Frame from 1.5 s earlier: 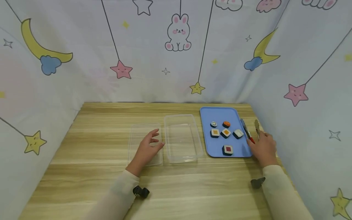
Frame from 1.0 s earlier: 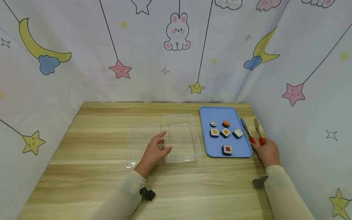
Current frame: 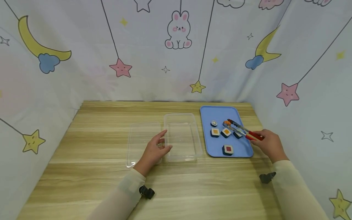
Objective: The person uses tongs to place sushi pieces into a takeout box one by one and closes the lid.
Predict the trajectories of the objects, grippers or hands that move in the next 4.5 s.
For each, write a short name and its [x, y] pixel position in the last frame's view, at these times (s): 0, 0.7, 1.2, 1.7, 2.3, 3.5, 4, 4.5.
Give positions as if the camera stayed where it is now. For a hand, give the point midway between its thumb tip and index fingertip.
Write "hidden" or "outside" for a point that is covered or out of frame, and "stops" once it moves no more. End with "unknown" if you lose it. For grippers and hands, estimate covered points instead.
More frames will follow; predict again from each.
red-handled metal tongs: [246, 132] [245, 131] [230, 122] [197, 123] [188, 126] [257, 141] [256, 142] [253, 133]
orange roe sushi: [227, 123] [227, 122] [211, 113] [177, 119] [171, 127] stops
white-topped square sushi: [238, 134] [238, 134] [238, 134] [238, 134] [238, 134] [238, 134] [238, 133] [234, 123]
right hand: [247, 137] [247, 136] [233, 127] [201, 125] [190, 127] [259, 146] [260, 148] [256, 139]

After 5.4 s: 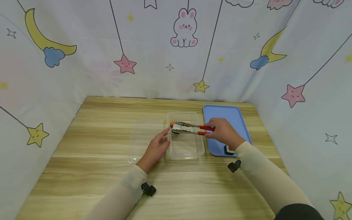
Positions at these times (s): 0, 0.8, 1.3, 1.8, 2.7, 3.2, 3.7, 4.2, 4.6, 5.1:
red-handled metal tongs: [196, 129] [202, 124] [234, 123] [236, 128] [228, 121] [200, 132] [194, 139] [229, 126] [251, 139] [249, 139]
small round sushi roll: [216, 123] [216, 123] [216, 123] [216, 123] [205, 114] [177, 132] [173, 143] stops
right hand: [200, 131] [204, 127] [235, 127] [237, 132] [231, 125] [205, 135] [197, 139] [231, 130] [253, 142] [252, 144]

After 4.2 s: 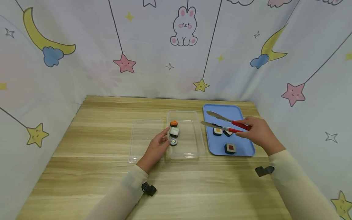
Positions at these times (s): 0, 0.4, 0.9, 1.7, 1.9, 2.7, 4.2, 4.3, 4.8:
red-handled metal tongs: [229, 125] [251, 138] [250, 138] [225, 128] [210, 132] [210, 127] [233, 128] [229, 125] [203, 123]
square sushi with orange center: [228, 132] [228, 132] [229, 131] [199, 123] [187, 131] [182, 138] stops
square sushi with yellow-orange center: [218, 131] [218, 131] [218, 131] [218, 131] [218, 131] [218, 131] [211, 121] [206, 118] [183, 124]
right hand: [232, 129] [253, 141] [253, 143] [229, 131] [215, 134] [214, 130] [236, 131] [232, 129] [206, 125]

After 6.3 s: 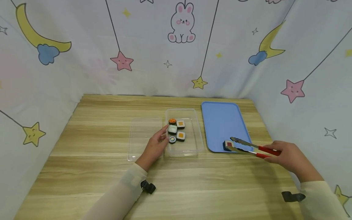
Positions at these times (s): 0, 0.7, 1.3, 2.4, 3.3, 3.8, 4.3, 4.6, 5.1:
red-handled metal tongs: [256, 150] [252, 142] [204, 136] [243, 118] [259, 134] [259, 137] stops
square sushi with red center: [228, 145] [223, 135] [181, 141] [181, 144] stops
clear plastic lid: [146, 139] [146, 139] [146, 139] [146, 139] [146, 139] [146, 139] [147, 138] [145, 138] [147, 123]
left hand: [166, 131] [166, 131] [166, 131] [166, 131] [157, 127] [132, 129] [132, 130] [130, 128] [130, 116]
right hand: [259, 154] [254, 145] [209, 136] [243, 123] [258, 135] [171, 137] [149, 132] [150, 130] [161, 116]

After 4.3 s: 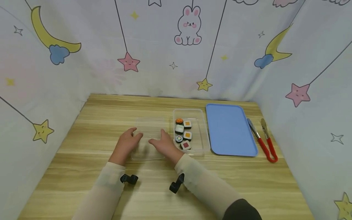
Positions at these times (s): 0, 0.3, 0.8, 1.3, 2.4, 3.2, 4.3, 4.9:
clear plastic lid: [151, 138] [149, 138] [152, 124] [174, 114] [185, 99] [188, 105] [191, 114] [191, 124]
left hand: [137, 130] [135, 128] [135, 116] [156, 110] [165, 107] [167, 108] [168, 110] [173, 123]
right hand: [154, 132] [155, 130] [166, 117] [189, 110] [200, 107] [206, 106] [210, 114] [203, 125]

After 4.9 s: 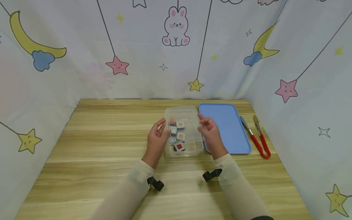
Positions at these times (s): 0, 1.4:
left hand: [165, 125] [170, 135]
right hand: [196, 125] [193, 134]

